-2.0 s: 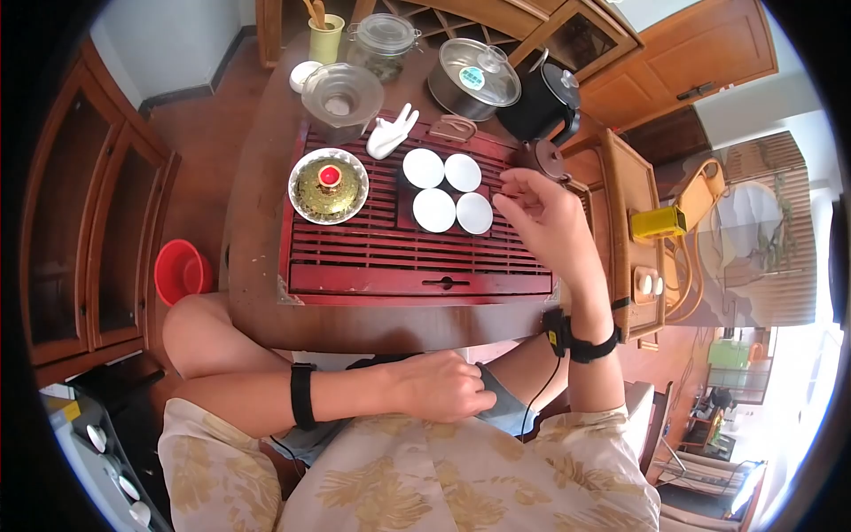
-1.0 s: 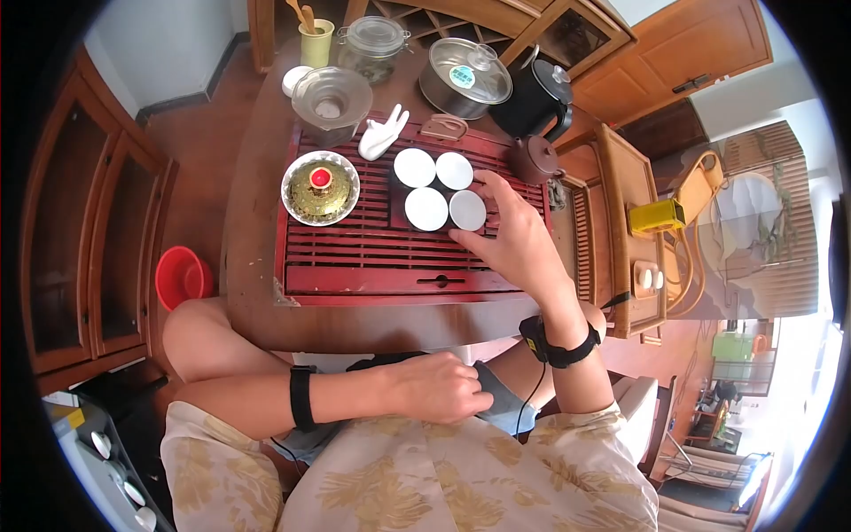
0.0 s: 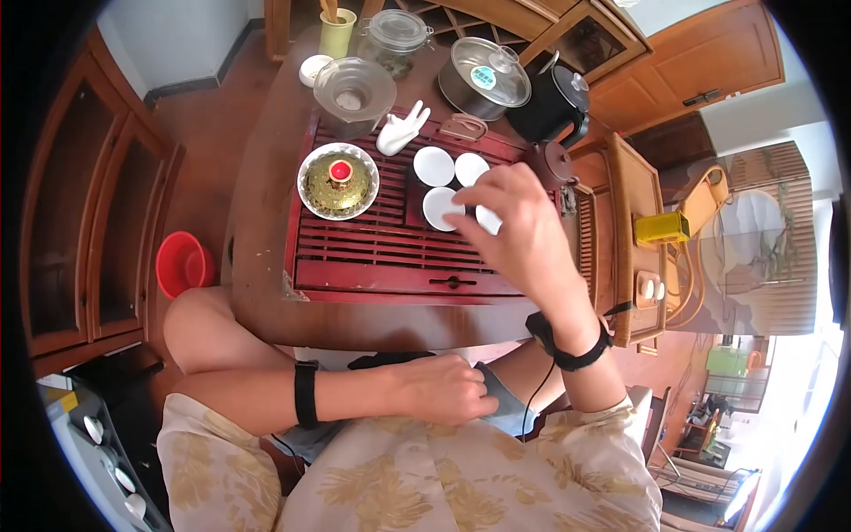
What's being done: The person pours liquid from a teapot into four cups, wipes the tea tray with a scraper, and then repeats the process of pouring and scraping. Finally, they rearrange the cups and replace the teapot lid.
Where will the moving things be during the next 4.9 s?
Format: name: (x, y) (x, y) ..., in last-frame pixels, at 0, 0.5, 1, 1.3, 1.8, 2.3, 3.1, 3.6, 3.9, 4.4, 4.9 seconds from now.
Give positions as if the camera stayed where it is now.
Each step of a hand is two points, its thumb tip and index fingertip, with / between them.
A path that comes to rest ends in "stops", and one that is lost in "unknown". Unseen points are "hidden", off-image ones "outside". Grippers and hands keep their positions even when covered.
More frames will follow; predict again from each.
brown clay teapot: (552, 162) (552, 162) (552, 162) (552, 162) (552, 162) (552, 162) (552, 162) (552, 162) (552, 170) (567, 206) (569, 206)
left hand: (465, 408)/(462, 402) (465, 409)/(462, 403) (466, 408)/(467, 402) (464, 409)/(463, 403) (466, 410)/(466, 404) (465, 408)/(464, 403) (479, 405)/(462, 402) stops
right hand: (460, 218)/(466, 203) (462, 237)/(469, 231) (417, 180)/(419, 147) (415, 186)/(414, 156) (474, 155)/(468, 149) (507, 161)/(502, 144) (520, 235)/(546, 192) (578, 192)/(585, 177) (576, 191)/(574, 179) (590, 220)/(593, 204) (598, 231)/(577, 217)

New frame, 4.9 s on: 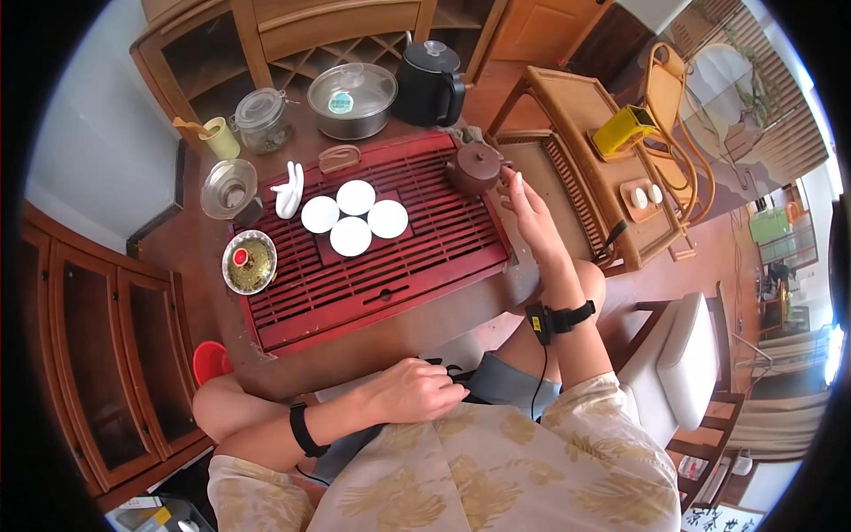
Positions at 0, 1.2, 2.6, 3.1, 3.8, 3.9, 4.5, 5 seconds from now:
brown clay teapot: (475, 168) (470, 162) (408, 171) (409, 155) (402, 154) (401, 159) stops
left hand: (462, 396)/(438, 400) (454, 394)/(437, 394) (445, 400)/(438, 396) (446, 398)/(446, 390) (449, 392)/(447, 388) stops
right hand: (514, 175)/(499, 171) (528, 119)/(476, 131) (378, 179)/(430, 116) (385, 155)/(425, 91) (386, 149)/(402, 96) (383, 158)/(398, 102) (376, 199)/(394, 107) (384, 188)/(392, 105)

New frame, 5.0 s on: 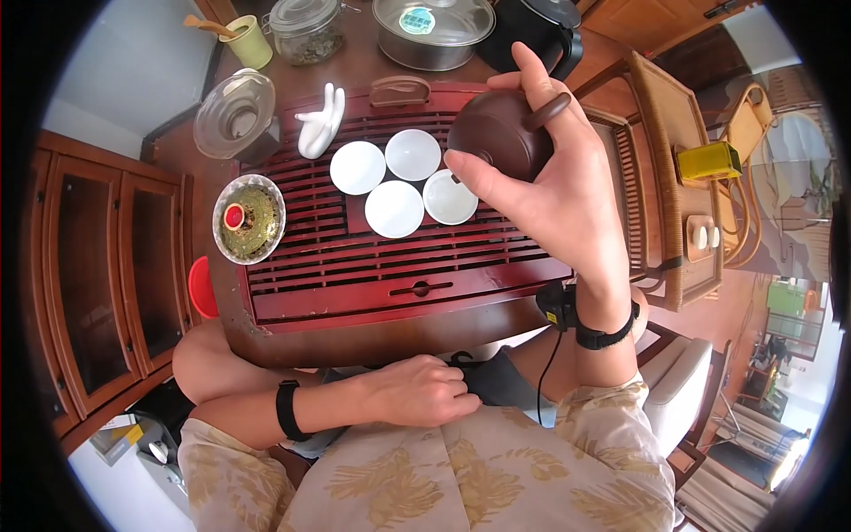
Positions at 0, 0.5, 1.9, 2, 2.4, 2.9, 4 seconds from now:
brown clay teapot: (500, 136) (455, 100) (452, 83) (456, 80) (456, 87) (457, 81) (417, 160)
left hand: (459, 405)/(462, 401) (456, 407)/(454, 402) (487, 424)/(390, 446) (433, 427)/(271, 480) unknown
right hand: (463, 164)/(512, 46) (412, 125)/(473, 23) (381, 107)/outside (384, 105)/outside (385, 112)/outside (384, 115)/outside (360, 196)/(438, 43)

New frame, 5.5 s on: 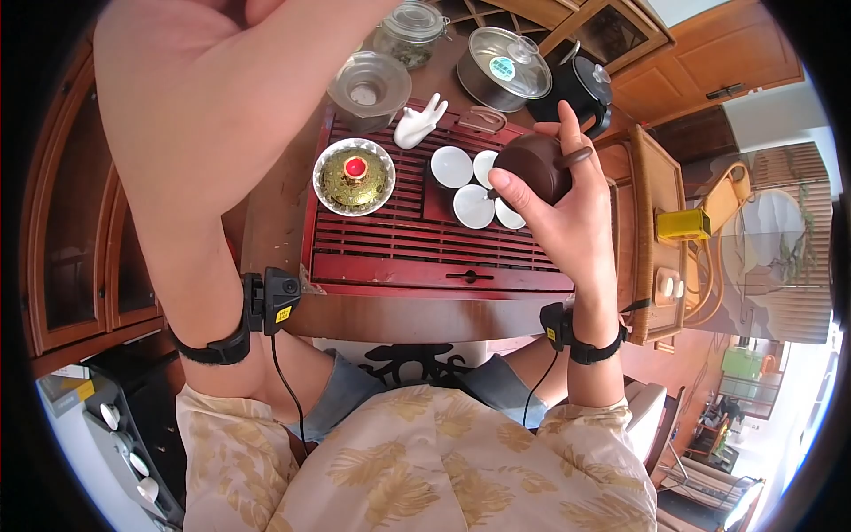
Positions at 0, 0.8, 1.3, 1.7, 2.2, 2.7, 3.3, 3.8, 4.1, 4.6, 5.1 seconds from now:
brown clay teapot: (532, 170) (528, 171) (517, 138) (500, 131) (504, 125) (508, 122) (512, 120) (510, 120) (506, 121) (499, 126) (490, 129)
left hand: outside/(258, 21) outside/(253, 16) outside outside outside outside outside stops
right hand: (489, 179)/(561, 105) (492, 178)/(558, 105) (478, 140)/(546, 81) (459, 130)/(530, 76) (461, 124)/(533, 68) (467, 120)/(538, 60) (469, 115)/(541, 58) (466, 117)/(537, 58) (464, 120)/(536, 60) (454, 127)/(527, 67) (447, 131)/(518, 68)

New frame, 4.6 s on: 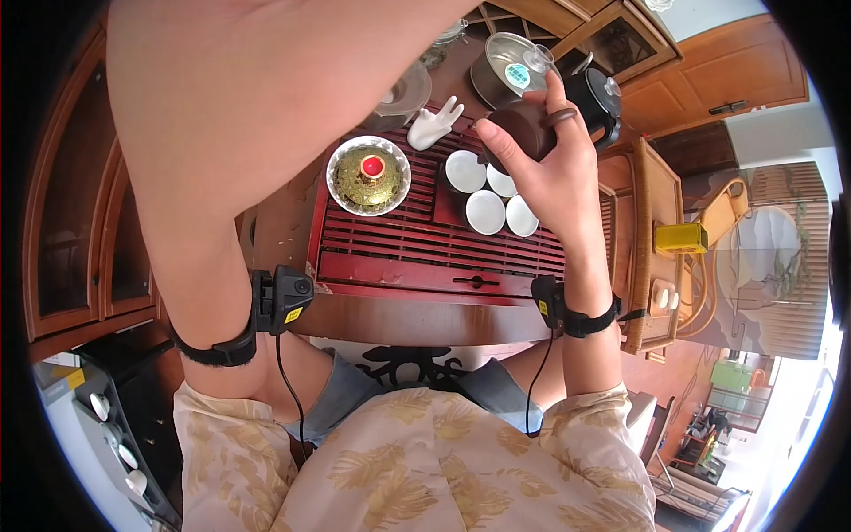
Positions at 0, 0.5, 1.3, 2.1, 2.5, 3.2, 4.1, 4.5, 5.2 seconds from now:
brown clay teapot: (519, 134) (509, 137) (528, 128) (523, 139) (568, 148) (578, 159) (587, 172) stops
right hand: (475, 133)/(549, 78) (468, 136)/(539, 78) (481, 125)/(561, 68) (485, 147)/(557, 81) (535, 153)/(597, 94) (560, 144)/(582, 113) (569, 146)/(583, 134) (572, 153)/(583, 133) (580, 160)/(585, 130)

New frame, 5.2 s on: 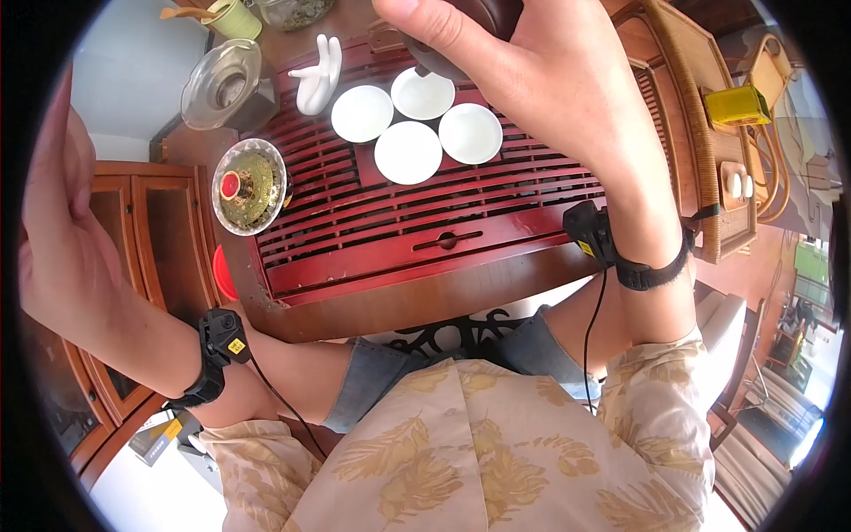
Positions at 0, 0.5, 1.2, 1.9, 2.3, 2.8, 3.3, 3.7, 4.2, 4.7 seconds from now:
brown clay teapot: (463, 27) (465, 25) (464, 27) (463, 27) (462, 27) (449, 27) (542, 34) (535, 67) (527, 61) (525, 56)
right hand: (372, 19)/outside (366, 15)/outside (390, 1)/outside (390, 2)/outside (376, 15)/outside (397, 34)/outside (486, 53)/outside (482, 97)/outside (466, 90)/outside (463, 84)/outside

